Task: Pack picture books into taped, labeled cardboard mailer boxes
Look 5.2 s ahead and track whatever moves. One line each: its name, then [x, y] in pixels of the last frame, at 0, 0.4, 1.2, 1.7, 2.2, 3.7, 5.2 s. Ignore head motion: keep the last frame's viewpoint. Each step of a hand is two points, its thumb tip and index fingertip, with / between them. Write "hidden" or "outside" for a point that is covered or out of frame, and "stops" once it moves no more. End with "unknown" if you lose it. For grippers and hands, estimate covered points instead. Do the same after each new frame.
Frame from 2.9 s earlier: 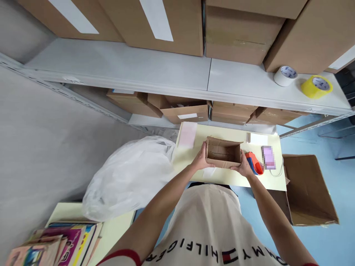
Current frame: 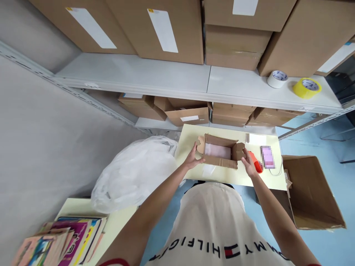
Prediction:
small cardboard mailer box: [220, 151] [219, 154] [220, 152] [220, 151] [219, 154] [219, 163] [223, 164]
orange and blue tape dispenser: [256, 163] [256, 163] [256, 163] [256, 163] [256, 163] [228, 155] [230, 159]
left hand: [205, 158]/[196, 141] [205, 170]/[210, 149] [205, 152]/[205, 141] [206, 150]/[207, 144] [213, 164]/[209, 144] [213, 151]/[215, 149] [216, 176]/[216, 149]
right hand: [241, 156]/[244, 147] [239, 167]/[231, 153] [233, 155]/[233, 143] [232, 155]/[233, 148] [231, 158]/[231, 151] [233, 150]/[234, 153] [233, 154]/[234, 155]

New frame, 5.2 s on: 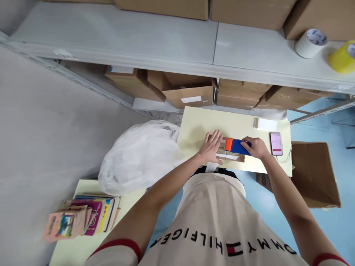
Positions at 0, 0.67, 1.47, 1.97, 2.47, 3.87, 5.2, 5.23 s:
small cardboard mailer box: [229, 151] [223, 148] [218, 147] [221, 146] [221, 146] [220, 137] [217, 141] [218, 141]
orange and blue tape dispenser: [237, 146] [254, 151] [249, 150] [261, 146] [261, 151] [261, 151] [259, 148] [260, 148]
left hand: [221, 163]/[221, 135] [221, 160]/[221, 136] [240, 167]/[241, 154] [233, 151]/[228, 136] [211, 148]/[209, 139] [209, 140]/[206, 133] [234, 149]/[233, 138] [235, 148]/[234, 138]
right hand: [241, 142]/[241, 142] [259, 147]/[256, 147] [253, 149]/[253, 151] [262, 153]/[261, 144] [235, 163]/[243, 146] [236, 144]/[236, 141] [258, 155]/[259, 151] [258, 154]/[259, 150]

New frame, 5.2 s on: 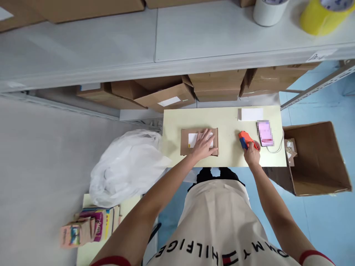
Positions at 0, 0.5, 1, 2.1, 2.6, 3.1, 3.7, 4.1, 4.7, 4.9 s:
small cardboard mailer box: [200, 142] [199, 145] [199, 145] [198, 146] [203, 139] [207, 141] [203, 138] [200, 134] stops
orange and blue tape dispenser: [247, 142] [237, 145] [233, 157] [219, 169] [223, 140] [226, 141] [226, 158] [225, 131] [225, 161] [223, 148]
left hand: [216, 147]/[215, 136] [236, 133]/[233, 135] [223, 139]/[222, 140] [205, 155]/[208, 151] [212, 129]/[213, 120] [218, 132]/[220, 123] [206, 125]/[201, 115] [209, 138]/[211, 120] [210, 137]/[210, 120] [208, 134]/[200, 118]
right hand: [246, 149]/[247, 144] [244, 151]/[241, 148] [237, 152]/[235, 158] [223, 165]/[219, 171] [225, 139]/[226, 136] [228, 148]/[228, 134] [227, 166]/[230, 150] [228, 136]/[225, 124] [228, 170]/[229, 152] [224, 155]/[227, 141]

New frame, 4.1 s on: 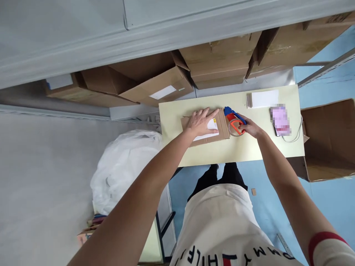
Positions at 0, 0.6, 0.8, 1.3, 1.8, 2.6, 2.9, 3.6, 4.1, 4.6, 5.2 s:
small cardboard mailer box: [206, 127] [207, 128] [205, 130] [208, 124] [207, 126] [201, 126] [200, 126] stops
orange and blue tape dispenser: [235, 122] [237, 155] [232, 141] [233, 121] [234, 147] [226, 149] [234, 151] [237, 133] [214, 86] outside outside
left hand: [217, 132]/[217, 109] [218, 130]/[216, 109] [215, 126]/[203, 108] [219, 126]/[213, 103] [215, 124]/[199, 105] [219, 126]/[215, 110] [216, 123]/[210, 107] [234, 143]/[228, 135] [212, 87]/[200, 83] outside [187, 139]/[177, 129]
right hand: [239, 127]/[233, 113] [240, 164]/[240, 144] [234, 149]/[236, 132] [235, 129]/[234, 114] [236, 154]/[235, 138] [231, 156]/[224, 145] [238, 156]/[231, 141] [246, 148]/[243, 136] [239, 123]/[250, 83] outside [233, 132]/[231, 116]

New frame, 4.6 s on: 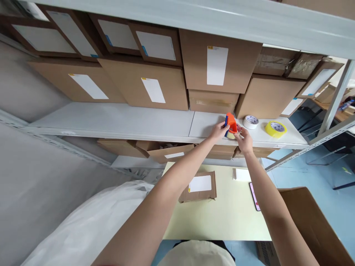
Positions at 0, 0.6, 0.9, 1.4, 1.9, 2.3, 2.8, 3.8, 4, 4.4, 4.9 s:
small cardboard mailer box: [199, 186] [199, 186] [201, 185] [206, 206] stops
white shipping label: hidden hidden hidden hidden hidden hidden [245, 173] [237, 172] [233, 170] [241, 170] [232, 169]
left hand: [231, 124]/[230, 121] [185, 200]/[178, 189] [189, 207]/[187, 195] [193, 203]/[186, 210] [193, 205]/[190, 204] [192, 198]/[188, 191] [233, 174]/[230, 175] [230, 170]/[228, 169] [225, 166]/[224, 166] [242, 174]/[241, 166] [228, 162]/[229, 163]
right hand: [234, 132]/[239, 127] [223, 199]/[223, 185] [215, 199]/[214, 192] [219, 202]/[225, 208] [220, 201]/[224, 206] [230, 195]/[232, 194] [243, 178]/[249, 175] [240, 174]/[241, 168] [242, 172]/[240, 172] [242, 172]/[239, 173] [240, 168]/[240, 163]

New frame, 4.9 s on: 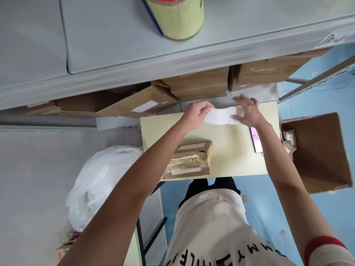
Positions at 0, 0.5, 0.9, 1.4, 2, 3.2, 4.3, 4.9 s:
white shipping label: [220, 116] [213, 117] [210, 114] [216, 121] [179, 183] [100, 240] [162, 163] [149, 186]
left hand: [209, 108]/[213, 109] [227, 113]/[229, 117] [217, 103]/[218, 106] [215, 118]/[214, 107] [159, 204]/[168, 186] outside/[127, 246] [55, 162]/[69, 159] [161, 206]/[149, 196]
right hand: [233, 113]/[235, 104] [229, 113]/[230, 117] [239, 112]/[238, 100] [227, 121]/[231, 102] [176, 194]/[176, 184] [112, 261]/[118, 248] [169, 181]/[181, 179] [145, 201]/[163, 195]

